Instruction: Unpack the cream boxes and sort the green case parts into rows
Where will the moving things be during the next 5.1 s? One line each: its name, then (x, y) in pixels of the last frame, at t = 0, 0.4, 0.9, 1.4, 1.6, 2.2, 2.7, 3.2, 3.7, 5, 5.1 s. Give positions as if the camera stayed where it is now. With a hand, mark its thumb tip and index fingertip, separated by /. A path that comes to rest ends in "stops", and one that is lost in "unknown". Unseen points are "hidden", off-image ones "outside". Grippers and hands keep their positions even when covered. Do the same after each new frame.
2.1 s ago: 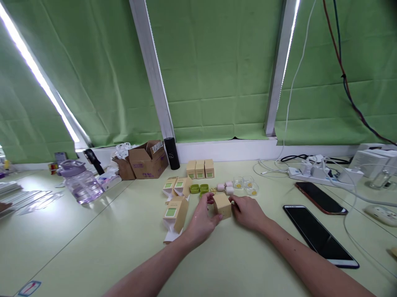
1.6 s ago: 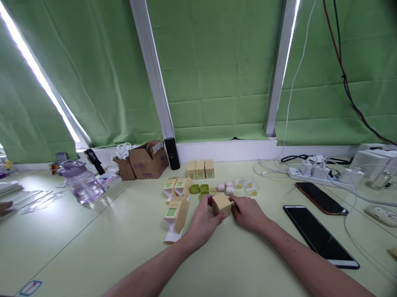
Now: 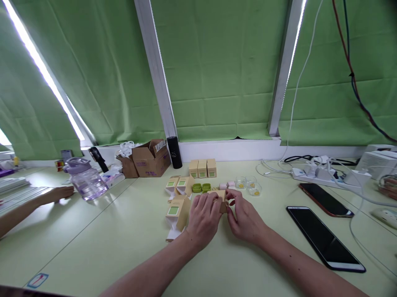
cream cardboard box with green label: (220, 200) (221, 204) (223, 203) (223, 204) (224, 204) (221, 206) (220, 204) (220, 205) (217, 201) (215, 192) (215, 191)
green case lid: hidden hidden hidden hidden hidden (224, 202) (225, 203) (227, 200) (229, 196) (234, 202) (234, 202)
clear plastic case base: hidden hidden hidden hidden hidden hidden hidden hidden (224, 198) (234, 208) (234, 208)
left hand: (218, 210)/(224, 201) (220, 213)/(221, 200) (223, 213)/(220, 199) (223, 213)/(220, 192) (223, 213)/(219, 191) (222, 213)/(216, 191) (220, 214)/(220, 191) (217, 213)/(224, 191) (213, 208)/(219, 187) (210, 192)/(213, 189) (209, 192)/(213, 189)
right hand: (229, 210)/(225, 195) (232, 205)/(227, 195) (237, 192)/(236, 183) (247, 196)/(232, 186) (239, 198)/(228, 190) (233, 206)/(225, 199) (232, 204)/(228, 201) (228, 202)/(229, 207) (234, 192)/(235, 197) (235, 195)/(235, 199) (235, 195)/(235, 197)

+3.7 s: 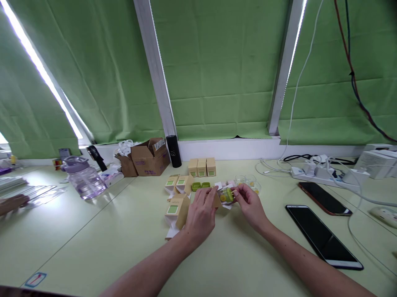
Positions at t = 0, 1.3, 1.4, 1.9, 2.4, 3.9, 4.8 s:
cream cardboard box with green label: (216, 200) (215, 191) (215, 190) (219, 193) (224, 189) (223, 191) (226, 188)
green case lid: (229, 195) (233, 201) stops
clear plastic case base: (223, 196) (233, 207) stops
left hand: (213, 207)/(219, 186) (209, 191)/(212, 187) (209, 191)/(212, 187) (213, 194)/(216, 186) (215, 198)/(214, 185) (219, 210)/(218, 187) (215, 197)/(216, 189)
right hand: (233, 190)/(235, 195) (234, 194)/(235, 198) (234, 194)/(234, 196) (227, 197)/(226, 193) (230, 193)/(230, 190) (228, 194)/(228, 190) (230, 191)/(230, 189)

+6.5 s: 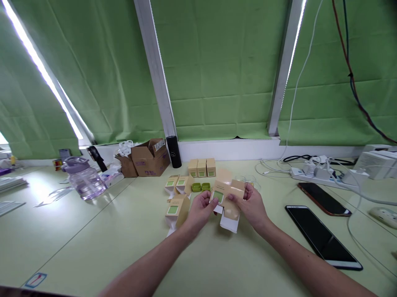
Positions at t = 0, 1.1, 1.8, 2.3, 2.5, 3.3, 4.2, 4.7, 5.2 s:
cream cardboard box with green label: (228, 196) (223, 197) (159, 189) (158, 210) (159, 211) (164, 211) stops
green case lid: (235, 201) (235, 201) (235, 201) (235, 201) (235, 201) (235, 201) (229, 200) (227, 192) (230, 190)
clear plastic case base: (235, 208) (235, 208) (235, 208) (235, 208) (235, 208) (235, 208) (229, 207) (227, 198) (233, 193)
left hand: (221, 198)/(217, 202) (210, 200)/(212, 198) (154, 189)/(148, 197) (155, 211)/(146, 219) (158, 212)/(148, 219) (165, 198)/(164, 200) (227, 210)/(228, 196) (225, 196)/(223, 188) (224, 194)/(226, 188)
right hand: (229, 194)/(235, 189) (238, 191)/(238, 192) (238, 188)/(237, 190) (238, 189)/(237, 191) (238, 189)/(237, 191) (239, 189)/(236, 191) (234, 195)/(234, 193) (233, 194)/(230, 190) (238, 188)/(233, 189)

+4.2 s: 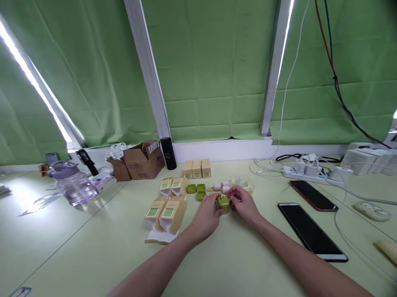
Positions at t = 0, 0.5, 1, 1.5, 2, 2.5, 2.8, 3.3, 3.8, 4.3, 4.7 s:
green case lid: (223, 200) (221, 193) (223, 191) (220, 194) (219, 195) (219, 197) (220, 198) (218, 198) (209, 190) (210, 195) (212, 196)
clear plastic case base: (223, 208) (221, 199) (227, 194) (226, 194) (225, 195) (225, 198) (225, 198) (224, 198) (224, 194) (232, 181) (235, 184)
left hand: (222, 210)/(222, 197) (219, 197)/(217, 189) (219, 195)/(220, 189) (217, 192)/(221, 192) (216, 193)/(215, 192) (214, 196)/(215, 196) (214, 196)/(216, 196) (211, 196)/(214, 198) (205, 187)/(204, 191) (208, 188)/(205, 195) (211, 190)/(207, 196)
right hand: (228, 195)/(228, 194) (227, 195)/(224, 191) (231, 189)/(227, 190) (226, 194)/(230, 183) (223, 200)/(227, 185) (221, 207)/(222, 189) (221, 206)/(221, 188) (220, 205)/(222, 186) (227, 201)/(227, 184) (238, 189)/(234, 189) (244, 188)/(239, 189)

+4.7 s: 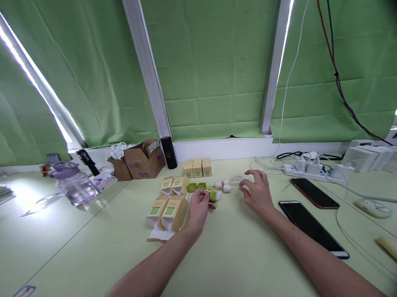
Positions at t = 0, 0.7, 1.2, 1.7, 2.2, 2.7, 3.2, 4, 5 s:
green case lid: (213, 195) (215, 196) (214, 197) (214, 194) (219, 195) (226, 189) (222, 191) (224, 190) (219, 197)
pale pink case insert: (218, 196) (220, 197) (220, 197) (220, 196) (223, 194) (231, 189) (229, 191) (224, 194) (224, 197)
left hand: (212, 189)/(208, 195) (214, 189)/(210, 196) (213, 190)/(209, 196) (214, 193)/(210, 196) (213, 189)/(214, 197) (210, 188)/(210, 197) (216, 190)/(212, 187) (222, 196)/(220, 188) (222, 199)/(222, 190)
right hand: (245, 186)/(240, 187) (244, 188)/(241, 188) (244, 188)/(239, 178) (229, 200)/(219, 193) (227, 199)/(221, 189) (231, 189)/(228, 186) (226, 193)/(228, 187) (225, 198)/(225, 186) (226, 201)/(218, 191)

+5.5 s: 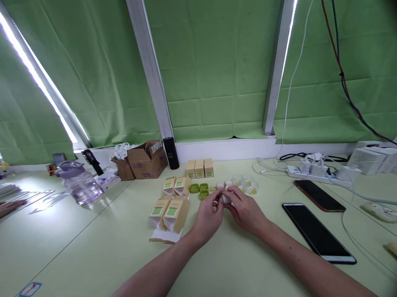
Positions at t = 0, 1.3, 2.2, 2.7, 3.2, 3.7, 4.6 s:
green case lid: (221, 198) (223, 195) (213, 190) (212, 190) stops
pale pink case insert: (226, 197) (229, 195) (238, 184) (238, 186) (227, 187) (221, 191) (219, 191)
left hand: (224, 200)/(227, 191) (229, 200)/(226, 189) (216, 191)/(211, 183) (215, 191)/(210, 183) (212, 189)/(207, 182) stops
right hand: (228, 202)/(220, 192) (227, 196)/(225, 192) (243, 181)/(236, 181) (234, 188)/(235, 180) (229, 191)/(225, 184) (226, 196)/(217, 192) (226, 195)/(217, 184)

